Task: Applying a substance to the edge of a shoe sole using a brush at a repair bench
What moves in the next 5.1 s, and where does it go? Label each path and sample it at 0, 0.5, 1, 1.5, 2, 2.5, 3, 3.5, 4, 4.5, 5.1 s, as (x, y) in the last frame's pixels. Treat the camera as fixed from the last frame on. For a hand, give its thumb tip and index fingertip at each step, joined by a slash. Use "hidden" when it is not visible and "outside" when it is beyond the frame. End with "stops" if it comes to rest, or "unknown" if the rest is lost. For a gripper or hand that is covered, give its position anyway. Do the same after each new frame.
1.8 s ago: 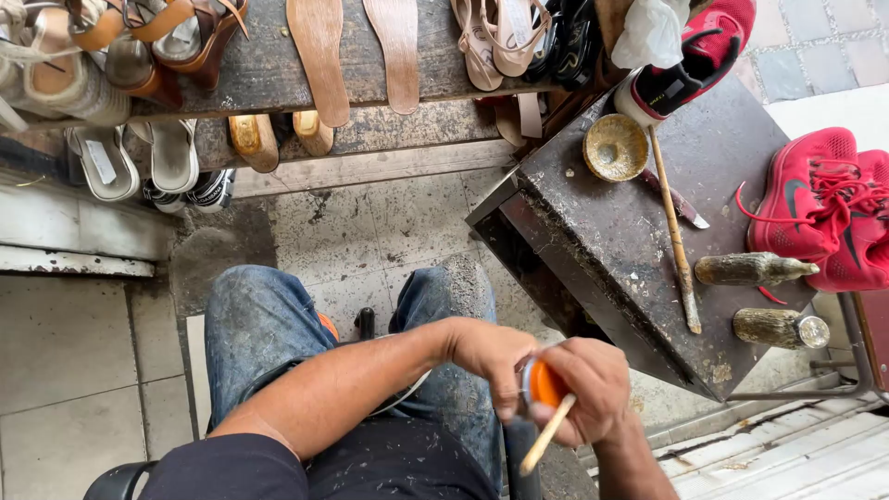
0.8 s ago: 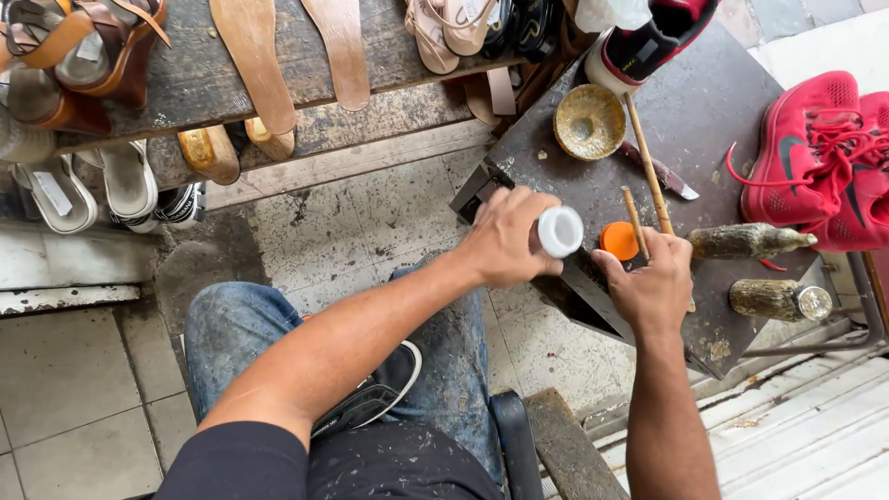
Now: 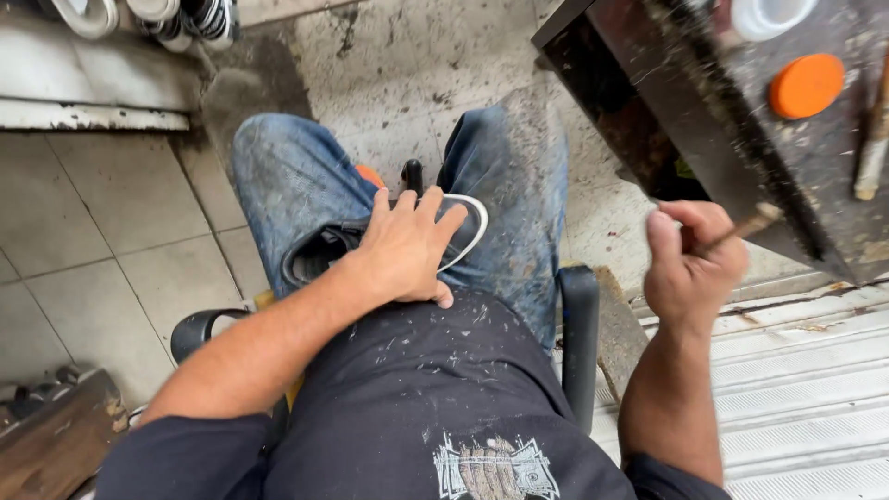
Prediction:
thin wooden-handled brush: (729, 235) (554, 193) (664, 128) outside outside outside outside outside (737, 209) (689, 197) (681, 188)
black sneaker with white sole: (364, 250) (361, 238) (447, 133) (461, 115) (478, 103) (480, 98) (474, 103) (469, 99) (460, 98) (456, 94) (455, 91)
left hand: (450, 306)/(457, 216) (453, 217)/(479, 182) (558, 181)/(569, 134) (558, 162)/(572, 132) (557, 176)/(573, 140) (558, 177)/(574, 139) (557, 176)/(576, 140) (566, 168)/(570, 133) (566, 177)/(578, 143) stops
right hand: (662, 212)/(660, 213) (508, 210)/(522, 186) (589, 149)/(603, 139) outside/(887, 119) outside outside outside outside (664, 155)/(681, 165) (613, 143)/(635, 151) (612, 134)/(626, 146)

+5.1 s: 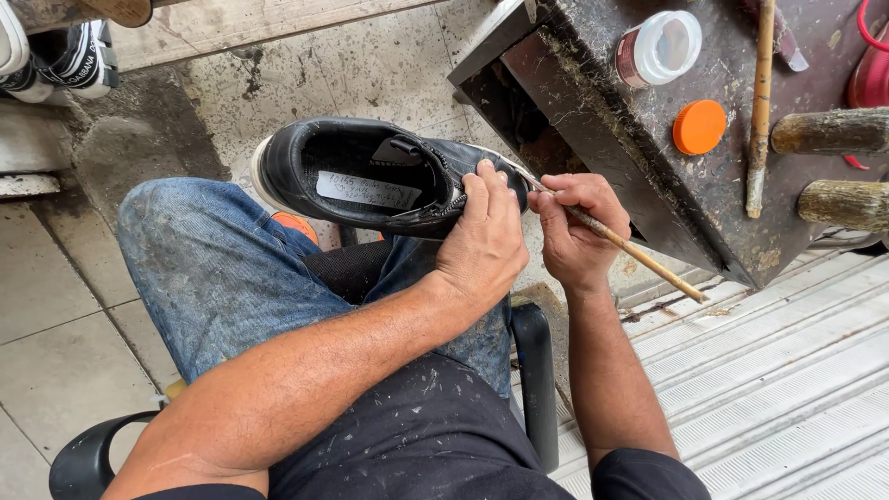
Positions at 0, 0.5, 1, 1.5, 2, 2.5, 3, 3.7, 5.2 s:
thin wooden-handled brush: (614, 237) (624, 232) (628, 218) (628, 223) (640, 210) (643, 190) (641, 220) (638, 200) (729, 17)
black sneaker with white sole: (390, 175) (392, 175) (391, 175) (392, 177) (392, 177) (392, 177) (394, 177) (394, 175) (415, 239)
left hand: (508, 230)/(512, 194) (509, 228)/(511, 193) (508, 229)/(511, 191) (508, 229)/(510, 192) (508, 231)/(511, 193) (507, 232)/(510, 196) (508, 230)/(511, 193) (506, 232)/(508, 199) (497, 177)/(456, 158)
right hand: (544, 189)/(559, 201) (541, 188)/(556, 203) (551, 180)/(560, 193) (539, 179)/(552, 195) (556, 188)/(563, 206) (558, 186)/(570, 193) (550, 187)/(562, 199) (550, 183)/(560, 198) (665, 43)/(662, 34)

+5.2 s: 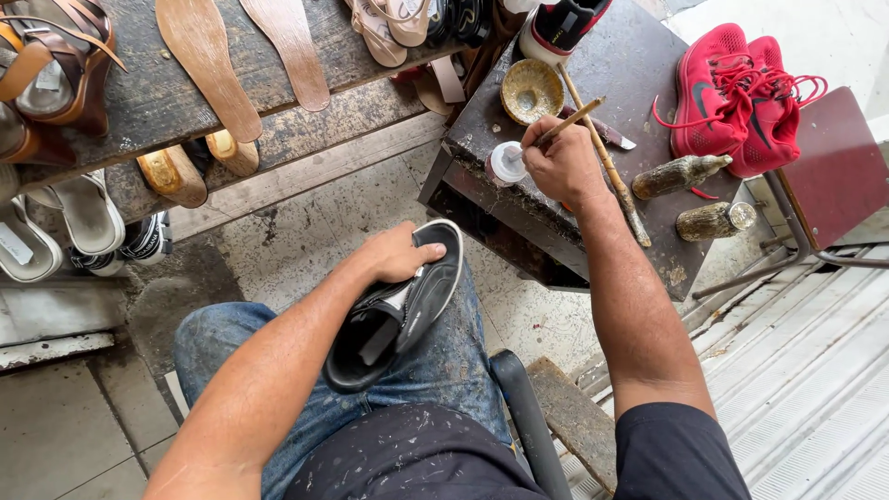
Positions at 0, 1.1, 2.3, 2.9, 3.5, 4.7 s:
thin wooden-handled brush: (558, 128) (594, 145) (533, 238) (535, 234) (537, 244) (526, 254)
black sneaker with white sole: (397, 306) (415, 304) (420, 320) stops
left hand: (444, 247)/(418, 244) (448, 235)/(427, 198) (447, 250)/(434, 214) (447, 249)/(434, 217) (446, 250)/(434, 221) (447, 248)/(434, 226)
right hand: (530, 148)/(524, 144) (560, 148)/(569, 143) (481, 226)/(488, 235) (491, 228)/(494, 236) (485, 231)/(491, 239) (479, 234)/(482, 242)

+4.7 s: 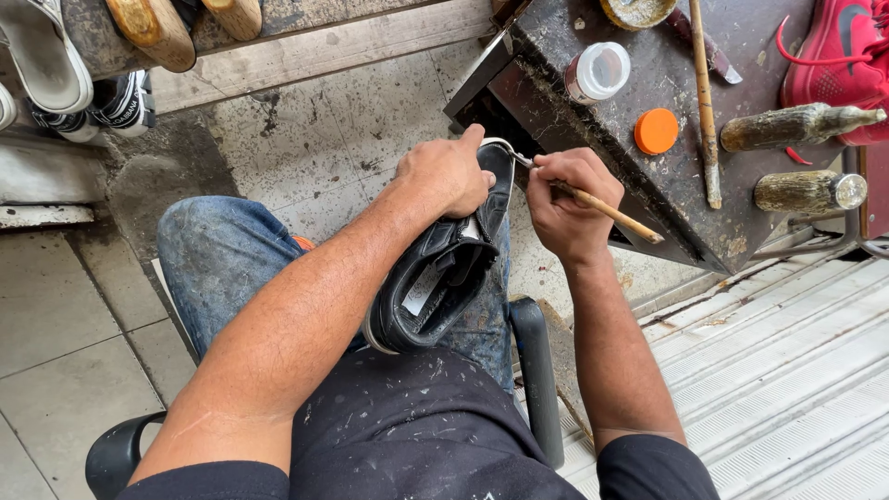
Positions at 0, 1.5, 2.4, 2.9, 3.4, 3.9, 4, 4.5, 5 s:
thin wooden-handled brush: (589, 200) (540, 212) (498, 222) (512, 233) (509, 242) (513, 235) (518, 234) (536, 192) (537, 193)
black sneaker with white sole: (444, 253) (418, 316) (396, 276) (411, 278) (416, 285) (416, 280) (415, 277) (428, 242) (431, 246)
left hand: (487, 176)/(474, 145) (488, 254)/(478, 205) (338, 300)/(350, 297) (384, 293)/(430, 257) (404, 297)/(439, 261) (412, 289)/(441, 261) (408, 284)/(441, 253) (416, 244)/(448, 211) (434, 260)/(453, 220)
right hand: (536, 165)/(539, 176) (510, 228)/(492, 239) (482, 232)/(477, 249) (497, 248)/(493, 264) (500, 257)/(497, 278) (500, 252)/(507, 275) (500, 250)/(511, 276) (514, 200)/(508, 229) (521, 203)/(528, 230)

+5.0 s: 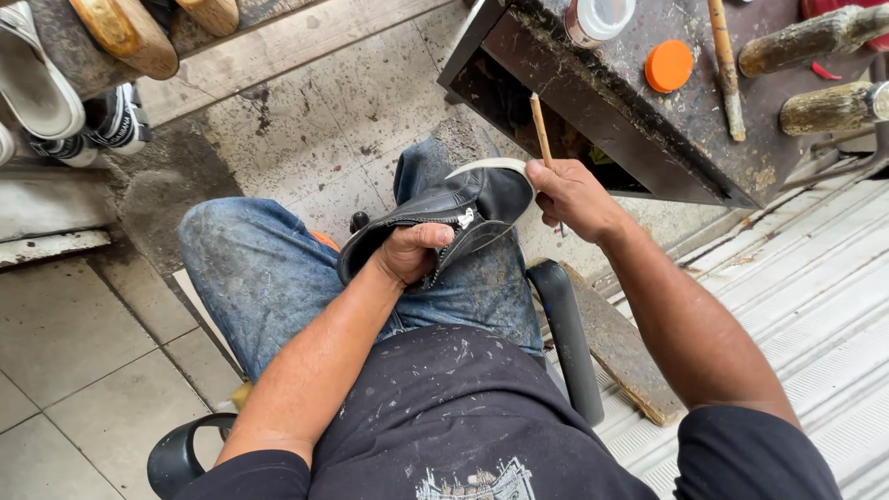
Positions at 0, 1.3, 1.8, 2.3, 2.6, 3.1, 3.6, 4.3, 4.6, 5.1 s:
thin wooden-handled brush: (546, 153) (554, 157) (540, 162) (531, 158) (653, 159) (578, 199) (579, 190) (574, 185) (529, 209) (641, 202)
black sneaker with white sole: (444, 222) (443, 218) (456, 205) (460, 237) (462, 240) (463, 243) (463, 242) (464, 242) (459, 247) (464, 236)
left hand: (450, 235)/(463, 193) (446, 226)/(467, 189) (450, 192)/(480, 170) (442, 197)/(407, 171) (490, 164)/(464, 152) (488, 169)/(464, 152) (488, 169)/(465, 154) (490, 169)/(466, 154) (485, 169)/(465, 155) (490, 190)/(461, 148)
right hand: (530, 165)/(541, 193) (530, 170)/(534, 197) (484, 201)/(493, 167) (496, 203)/(499, 182) (607, 143)/(585, 147) (521, 168)/(520, 182) (533, 166)/(522, 183) (526, 164)/(518, 174) (494, 181)/(484, 198) (576, 215)/(575, 224)

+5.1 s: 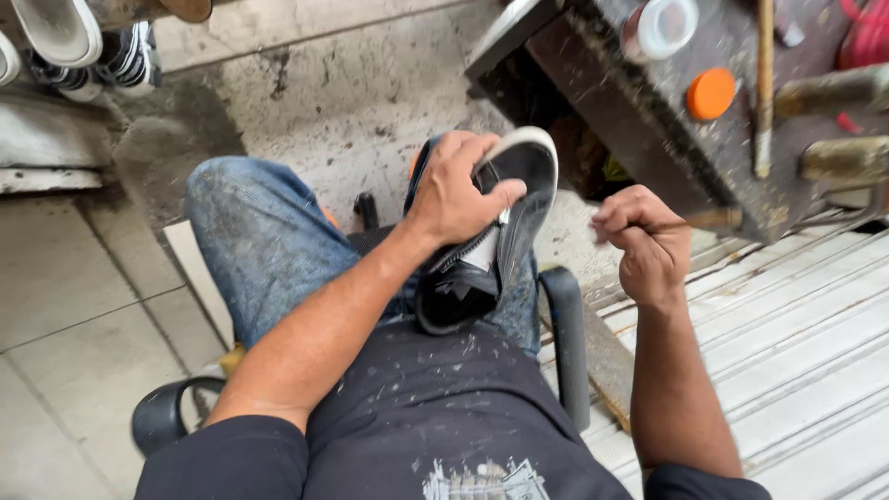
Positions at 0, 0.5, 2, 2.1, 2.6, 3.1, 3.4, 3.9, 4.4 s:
thin wooden-handled brush: (674, 222) (536, 218) (547, 173) (550, 170) (535, 155) (531, 170) (537, 162) (496, 275) (752, 223)
black sneaker with white sole: (489, 232) (454, 177) (466, 185) (471, 174) (454, 159) (425, 130) (426, 139) (460, 316) (667, 219)
left hand: (523, 190)/(498, 144) (440, 117)/(424, 87) (481, 106)/(443, 93) (442, 98)/(467, 72) (482, 190)/(428, 151) (443, 176)/(388, 144) (444, 181)/(379, 135) (406, 334)/(457, 286) (374, 217)/(350, 110)
right hand: (606, 227)/(604, 236) (490, 294)/(483, 233) (505, 235)/(491, 163) (511, 223)/(496, 163) (494, 175)/(476, 159) (493, 179)/(481, 166) (488, 183)/(486, 163) (511, 356)/(476, 260) (647, 305)/(633, 232)

